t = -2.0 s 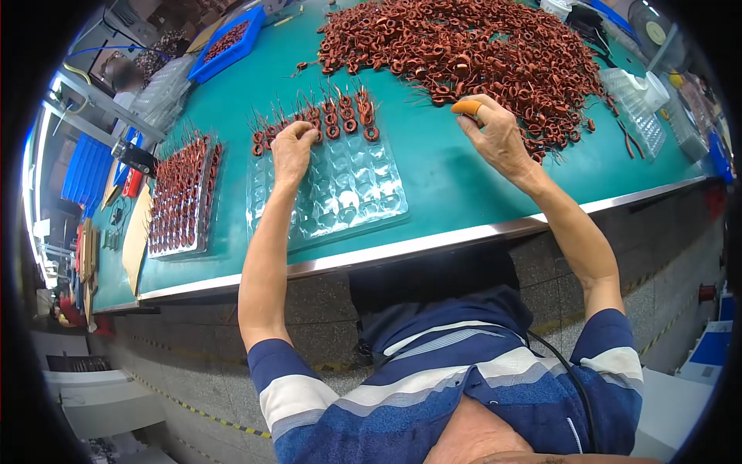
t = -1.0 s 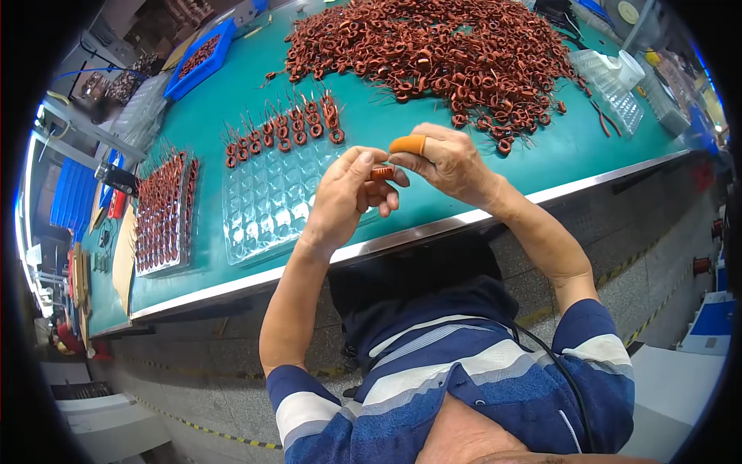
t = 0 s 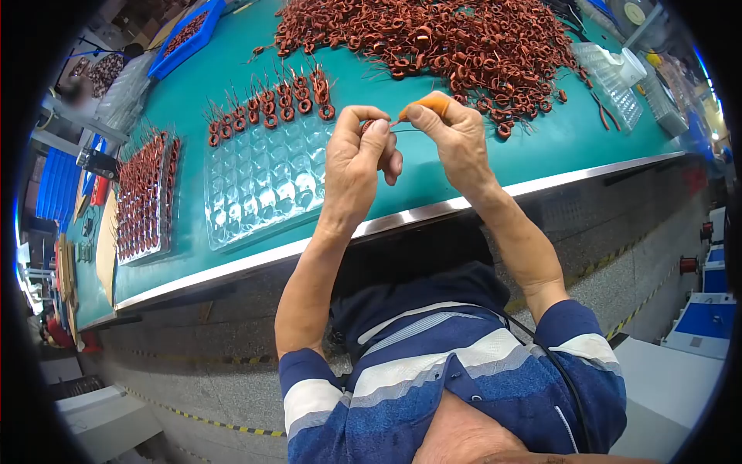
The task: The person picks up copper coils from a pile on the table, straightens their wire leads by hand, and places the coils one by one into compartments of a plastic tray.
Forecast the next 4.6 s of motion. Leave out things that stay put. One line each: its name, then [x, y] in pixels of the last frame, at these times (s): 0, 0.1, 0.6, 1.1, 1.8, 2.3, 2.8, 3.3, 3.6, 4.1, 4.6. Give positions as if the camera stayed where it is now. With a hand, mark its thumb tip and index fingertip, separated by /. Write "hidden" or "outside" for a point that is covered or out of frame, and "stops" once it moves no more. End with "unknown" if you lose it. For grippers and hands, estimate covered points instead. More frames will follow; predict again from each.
copper coil with wire leads: [370, 128] [365, 128] [361, 133] [352, 151] [355, 154] [363, 150] [371, 154] [370, 140] [372, 135] [368, 164] [370, 166]
left hand: [381, 120]/[386, 121] [379, 119]/[383, 120] [376, 130]/[379, 119] [352, 142]/[374, 148] [365, 148]/[375, 150] [372, 145]/[380, 144] [381, 149]/[389, 151] [384, 138]/[377, 126] [386, 142]/[376, 123] [377, 188]/[374, 158] [376, 175]/[370, 159]
right hand: [408, 112]/[407, 115] [406, 109]/[400, 114] [397, 120]/[392, 131] [402, 106]/[396, 116] [390, 126]/[388, 128] [394, 127]/[394, 131] [409, 112]/[406, 121] [402, 121]/[401, 139] [402, 119]/[401, 136] [390, 138]/[394, 151] [390, 139]/[396, 145]

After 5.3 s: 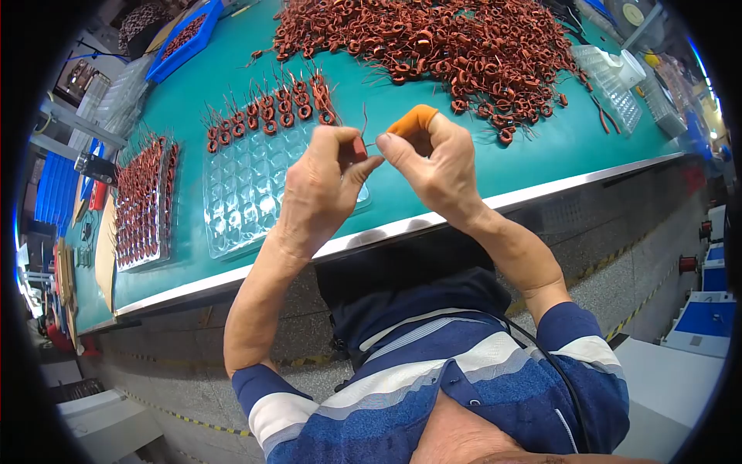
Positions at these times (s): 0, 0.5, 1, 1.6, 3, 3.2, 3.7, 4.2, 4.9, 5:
copper coil with wire leads: [357, 151] [366, 154] [356, 150] [363, 169] [239, 131] [251, 133] stops
copper coil with wire leads: hidden hidden hidden hidden hidden hidden hidden hidden [492, 111] [475, 128]
left hand: [378, 159]/[352, 137] [374, 161]/[369, 141] [365, 143]/[376, 136] [378, 164]/[381, 158] [243, 128]/[244, 125] [242, 129]/[245, 126] [243, 131]/[243, 128] [248, 131]/[246, 125] [245, 120]/[243, 110] [280, 125]/[283, 114]
right hand: [380, 140]/[390, 138] [397, 137]/[403, 143] [383, 135]/[381, 117] [397, 120]/[385, 144] [504, 137]/[512, 123] [490, 142]/[494, 134] [469, 143]/[468, 124] [461, 154]/[457, 137] [486, 130]/[492, 119] [481, 123]/[485, 111]

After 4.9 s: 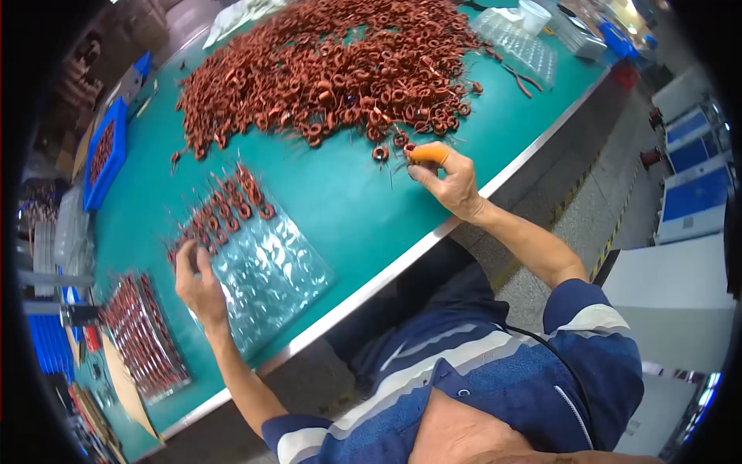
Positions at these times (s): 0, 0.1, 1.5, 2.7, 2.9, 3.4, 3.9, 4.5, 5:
copper coil with wire leads: [412, 152] [402, 182] [354, 246] [305, 240] [319, 234] hidden hidden hidden [347, 260]
left hand: [199, 251]/[192, 240] [234, 255]/[230, 241] [353, 244]/[365, 231] [303, 233]/[308, 214] [327, 234]/[325, 213] [328, 246]/[345, 239] [330, 251]/[332, 237] [344, 253]/[328, 235] [356, 277]/[336, 262]
right hand: [412, 173]/[414, 160] [405, 177]/[405, 160] [366, 219]/[366, 210] [345, 205]/[339, 205] [340, 223]/[338, 221] [341, 204]/[339, 205] [341, 225]/[338, 223] [344, 228]/[348, 239] [348, 249]/[359, 252]

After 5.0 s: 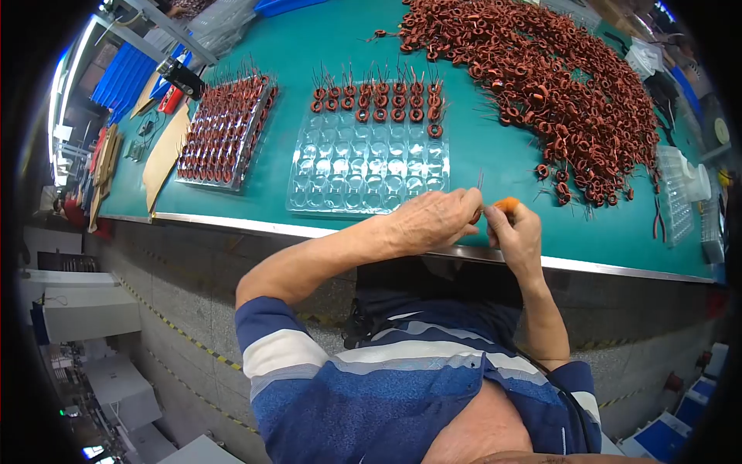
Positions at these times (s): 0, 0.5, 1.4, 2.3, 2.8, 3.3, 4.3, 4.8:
copper coil with wire leads: [475, 215] [477, 205] [446, 210] [404, 121] [417, 130] stops
copper coil with wire leads: hidden hidden hidden [555, 179] [523, 156] [505, 190] [480, 184] [480, 182]
left hand: [469, 232]/[468, 208] [477, 211]/[482, 193] [458, 207]/[456, 192] [423, 120]/[418, 111] [526, 164]/[528, 148] [517, 192]/[511, 190] [490, 184]/[493, 179] [495, 189]/[497, 174]
right hand: [487, 207]/[487, 217] [500, 195]/[494, 196] [470, 200]/[469, 186] [553, 178]/[558, 170] [556, 160]/[552, 147] [531, 182]/[519, 182] [509, 182]/[505, 186] [511, 187]/[499, 187]

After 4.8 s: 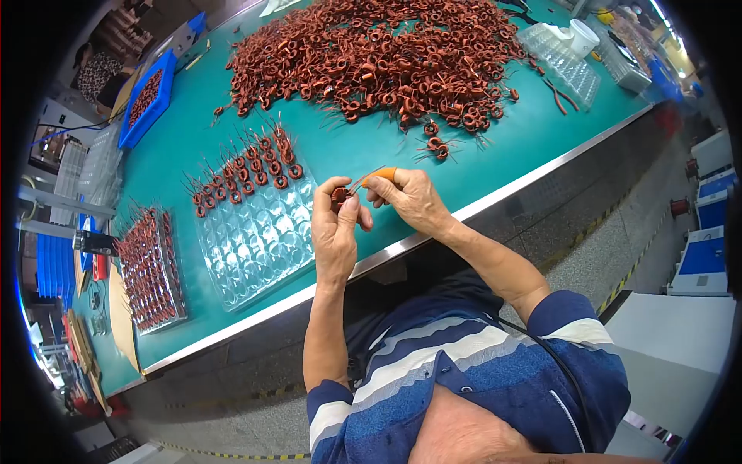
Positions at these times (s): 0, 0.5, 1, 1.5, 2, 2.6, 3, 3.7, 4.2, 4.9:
copper coil with wire leads: [341, 197] [335, 205] [350, 224] [345, 223] [350, 214] [349, 214] [352, 219] [209, 244] [216, 208] hidden
copper coil with wire leads: hidden hidden hidden hidden hidden hidden hidden hidden [446, 138] [373, 156]
left hand: [352, 196]/[349, 180] [339, 205]/[346, 193] [365, 227]/[360, 205] [355, 220]/[360, 211] [362, 210]/[352, 196] [358, 220]/[350, 208] [354, 214]/[363, 201] [212, 235]/[215, 231] [219, 203]/[214, 199] [383, 164]/[376, 144]
right hand: [371, 181]/[366, 186] [378, 175]/[371, 174] [374, 184]/[374, 198] [372, 206]/[381, 195] [366, 197]/[368, 206] [367, 204]/[373, 204] [361, 204]/[359, 195] [431, 154]/[434, 141] [438, 136]/[438, 129] [380, 148]/[378, 145]

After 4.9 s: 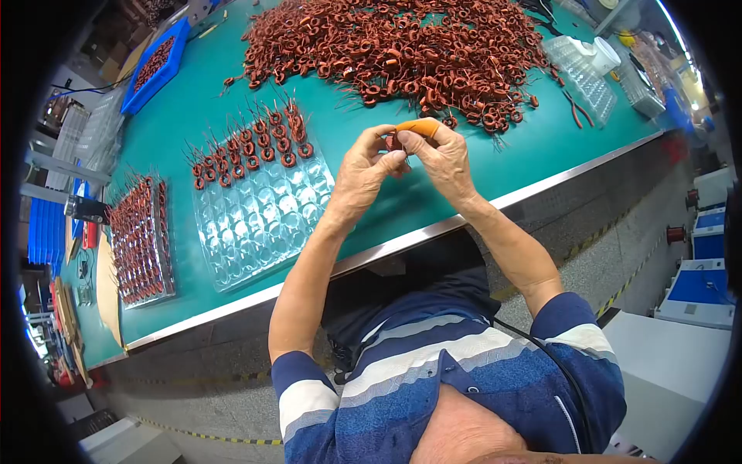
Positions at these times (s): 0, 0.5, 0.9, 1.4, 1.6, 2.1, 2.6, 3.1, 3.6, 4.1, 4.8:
copper coil with wire leads: [393, 143] [409, 149] [378, 141] [395, 159] [392, 155] [388, 159] [363, 154] [369, 159] [372, 158] [371, 174] [384, 196]
left hand: [404, 152]/[397, 130] [380, 137]/[385, 134] [375, 138]/[379, 135] [410, 167]/[406, 149] [405, 159]/[400, 145] [401, 156]/[406, 155] [374, 149]/[379, 144] [381, 153]/[387, 150] [389, 162]/[387, 145] [379, 168]/[386, 174] [395, 193]/[396, 189]
right hand: [403, 135]/[400, 132] [425, 125]/[420, 124] [420, 137]/[434, 106] [412, 141]/[407, 145] [415, 147]/[424, 143] [425, 148]/[416, 145] [435, 151]/[428, 136] [409, 148]/[412, 142] [409, 158]/[402, 159] [409, 153]/[404, 152] [415, 170]/[417, 166]

